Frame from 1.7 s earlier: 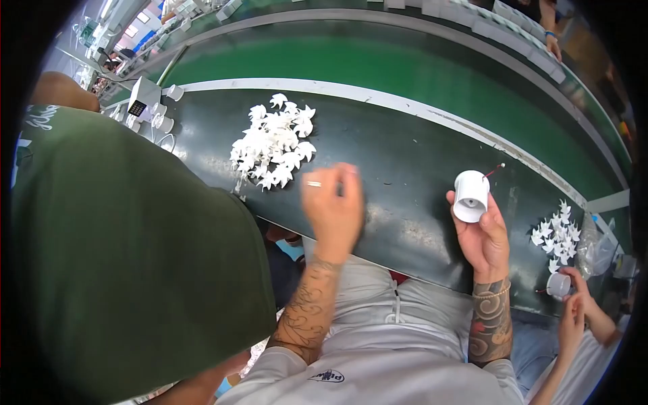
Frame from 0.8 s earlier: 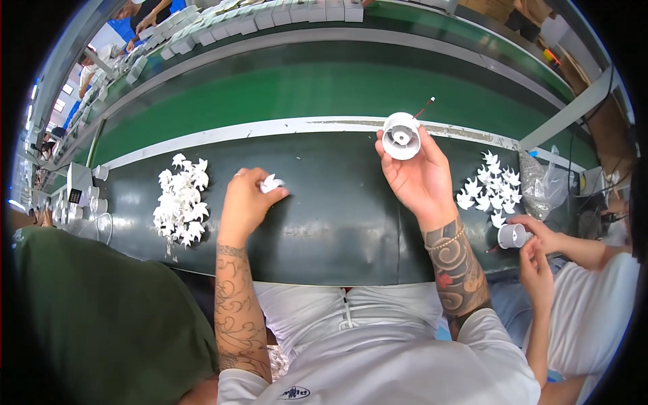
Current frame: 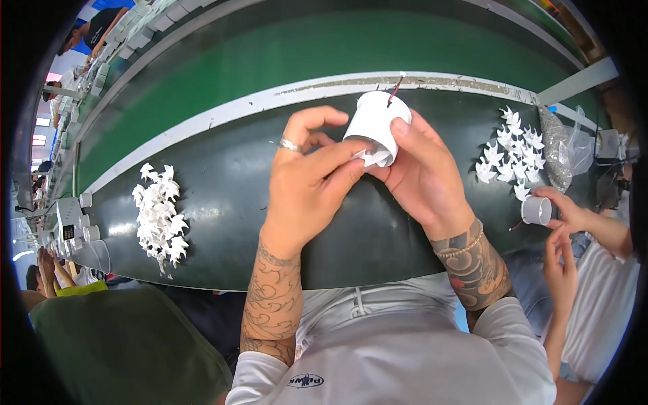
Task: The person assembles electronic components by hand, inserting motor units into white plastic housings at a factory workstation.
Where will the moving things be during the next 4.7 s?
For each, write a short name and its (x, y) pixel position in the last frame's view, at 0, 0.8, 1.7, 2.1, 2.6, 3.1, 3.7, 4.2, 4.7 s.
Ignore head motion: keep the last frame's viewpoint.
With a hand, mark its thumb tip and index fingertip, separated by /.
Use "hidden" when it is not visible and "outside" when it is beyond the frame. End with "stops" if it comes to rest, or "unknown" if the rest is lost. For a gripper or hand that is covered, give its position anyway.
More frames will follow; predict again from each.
white cylindrical motor housing with wire: (377, 128) (372, 134) (365, 140) (362, 143) (360, 143) (356, 140) (464, 98) hidden hidden
white plastic fan impeller: (373, 157) (375, 159) (370, 155) (367, 153) (366, 143) (370, 142) hidden hidden hidden
left hand: (351, 161)/(360, 142) (359, 165)/(349, 155) (365, 165)/(338, 152) (380, 172)/(352, 120) (374, 153)/(352, 113) (348, 152)/(328, 98) (329, 122)/(328, 107) (338, 140)/(341, 130) (336, 135)/(338, 129)
right hand: (404, 118)/(373, 105) (404, 123)/(370, 103) (387, 128)/(376, 126) (401, 118)/(361, 112) (401, 117)/(363, 118) (390, 115)/(350, 132) (480, 104)/(451, 86) (382, 117)/(355, 125) (376, 115)/(357, 123)

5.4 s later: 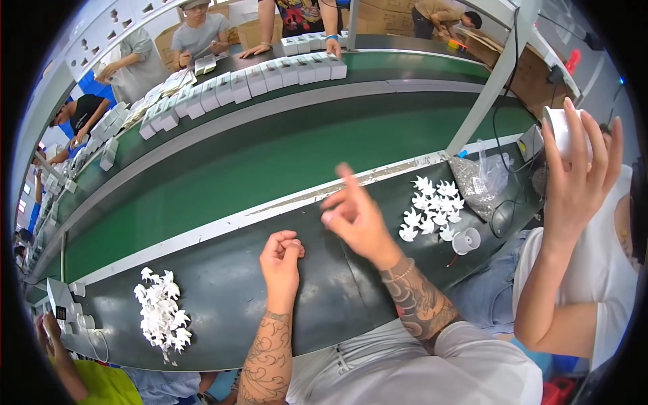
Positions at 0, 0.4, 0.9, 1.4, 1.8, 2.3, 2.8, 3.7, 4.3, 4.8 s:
left hand: (294, 241)/(293, 233) (238, 233)/(279, 210) (238, 234)/(272, 206) (282, 240)/(316, 226) (294, 244)/(302, 229) (295, 244)/(297, 231) (296, 259)/(296, 236) (295, 266)/(296, 240) (304, 264)/(298, 244) (292, 259)/(294, 224)
right hand: (331, 208)/(330, 181) (340, 235)/(336, 218) (318, 280)/(302, 263) (306, 240)/(285, 244) (309, 223)/(284, 223) (308, 220)/(288, 224) (308, 219)/(284, 223) (310, 218)/(287, 224) (310, 216)/(288, 222) (398, 261)/(406, 243)

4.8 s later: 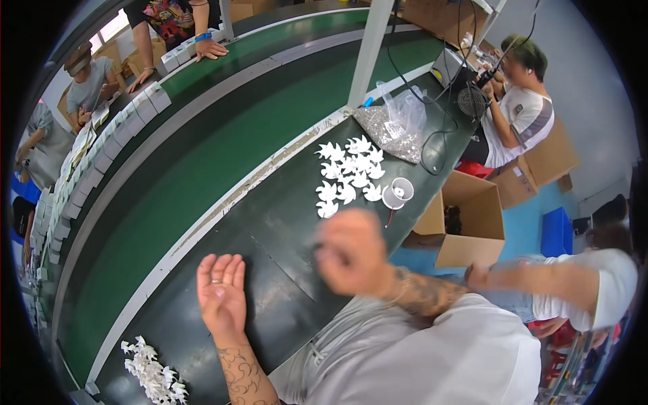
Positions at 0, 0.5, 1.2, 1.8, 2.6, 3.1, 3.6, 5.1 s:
white cylindrical motor housing with wire: (398, 193) (417, 187) (376, 237) (381, 220) (352, 234) (347, 244) (337, 256) (322, 268)
white plastic fan impeller: (327, 209) (327, 209) (327, 209) (330, 208) (356, 255) (348, 258) hidden hidden
left hand: (221, 289)/(211, 251) (263, 278)/(255, 258) (378, 247)/(362, 223) (336, 222)/(327, 204) (353, 262)/(352, 253) (343, 263)/(338, 259) (335, 270)/(319, 282) (322, 281)/(310, 256)
right hand: (324, 250)/(322, 231) (435, 182)/(414, 175) (381, 258)/(374, 215) (398, 222)/(372, 212) (369, 242)/(348, 226) (359, 260)/(345, 236) (350, 279)/(335, 246) (332, 277)/(325, 267)

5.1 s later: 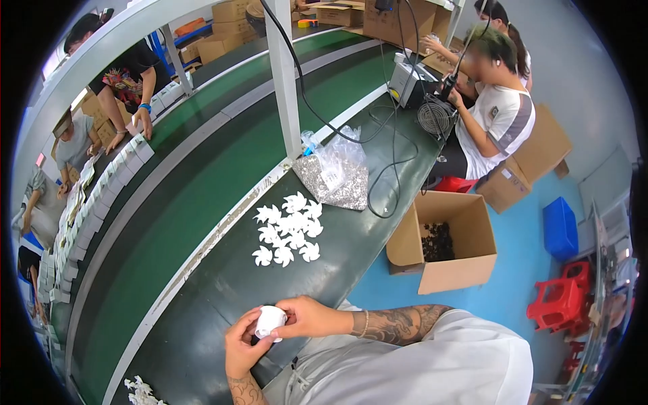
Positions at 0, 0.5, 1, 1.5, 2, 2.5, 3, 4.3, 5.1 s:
white cylindrical motor housing with wire: (270, 323) (272, 323) (271, 320) (268, 318) (268, 317) (270, 319) (284, 316) (280, 316) (277, 318)
left hand: (272, 334)/(260, 313) (277, 334)/(264, 310) (272, 327)/(262, 306) (271, 324)/(257, 301) (268, 322)/(250, 296) (263, 321)/(248, 296) (277, 324)/(263, 300) (279, 324)/(264, 301) (276, 324)/(259, 299)
right hand: (274, 333)/(273, 322) (275, 335)/(277, 323) (275, 327)/(273, 315) (269, 323)/(273, 315) (268, 322)/(274, 313) (269, 324)/(278, 316) (287, 313)/(283, 309) (283, 316)/(281, 307) (280, 317)/(281, 310)

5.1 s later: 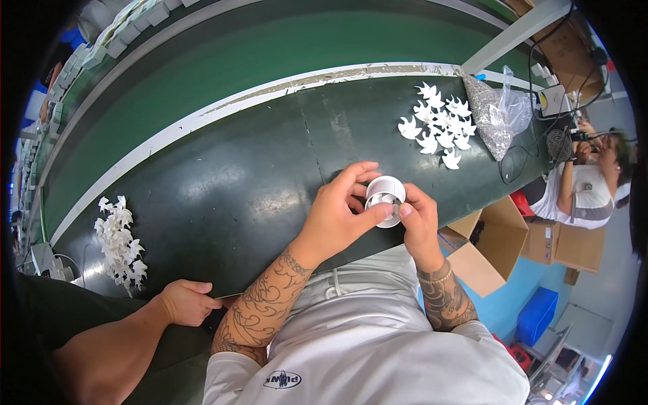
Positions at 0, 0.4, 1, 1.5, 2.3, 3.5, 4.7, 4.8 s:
white cylindrical motor housing with wire: (385, 200) (386, 200) (384, 201) (385, 198) (387, 194) (360, 243) (147, 92) (147, 92)
white plastic fan impeller: (383, 204) (384, 204) (384, 211) (379, 204) (370, 195) (385, 202) hidden hidden
left hand: (386, 207)/(375, 167) (385, 209)/(371, 162) (384, 211)/(371, 165) (386, 215)/(369, 159) (372, 207)/(370, 172) (386, 220)/(379, 176) (219, 106)/(198, 92) (224, 107)/(208, 94)
right hand: (400, 202)/(385, 194) (401, 200)/(385, 193) (399, 205)/(385, 197) (393, 207)/(384, 195) (382, 194)/(386, 175) (375, 211)/(384, 181) (386, 195)/(391, 170) (385, 194)/(389, 168)

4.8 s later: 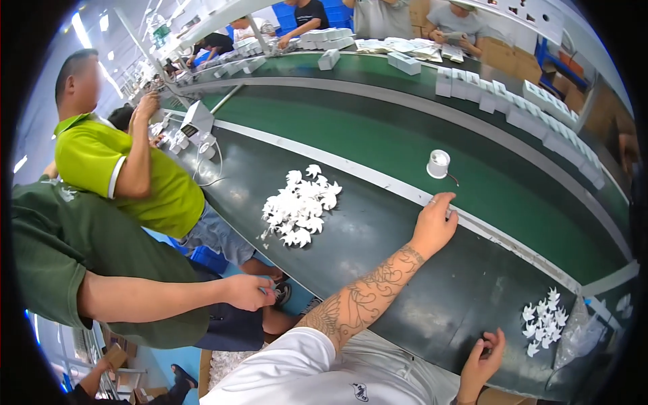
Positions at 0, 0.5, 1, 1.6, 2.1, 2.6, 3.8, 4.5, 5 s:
left hand: (451, 209)/(449, 192) (463, 223)/(463, 223) (449, 215)/(446, 214) (453, 214)/(450, 214) (452, 214)/(449, 214) (453, 215)/(450, 215) (462, 229)/(460, 228) (474, 242)/(472, 239) (470, 240)/(469, 236)
right hand: (483, 342)/(498, 328) (470, 340)/(478, 328) (447, 249)/(449, 252) (448, 258)/(451, 260) (448, 258)/(450, 260) (450, 260)/(451, 261) (448, 261)/(452, 261) (458, 265)/(460, 264) (455, 266)/(459, 266)

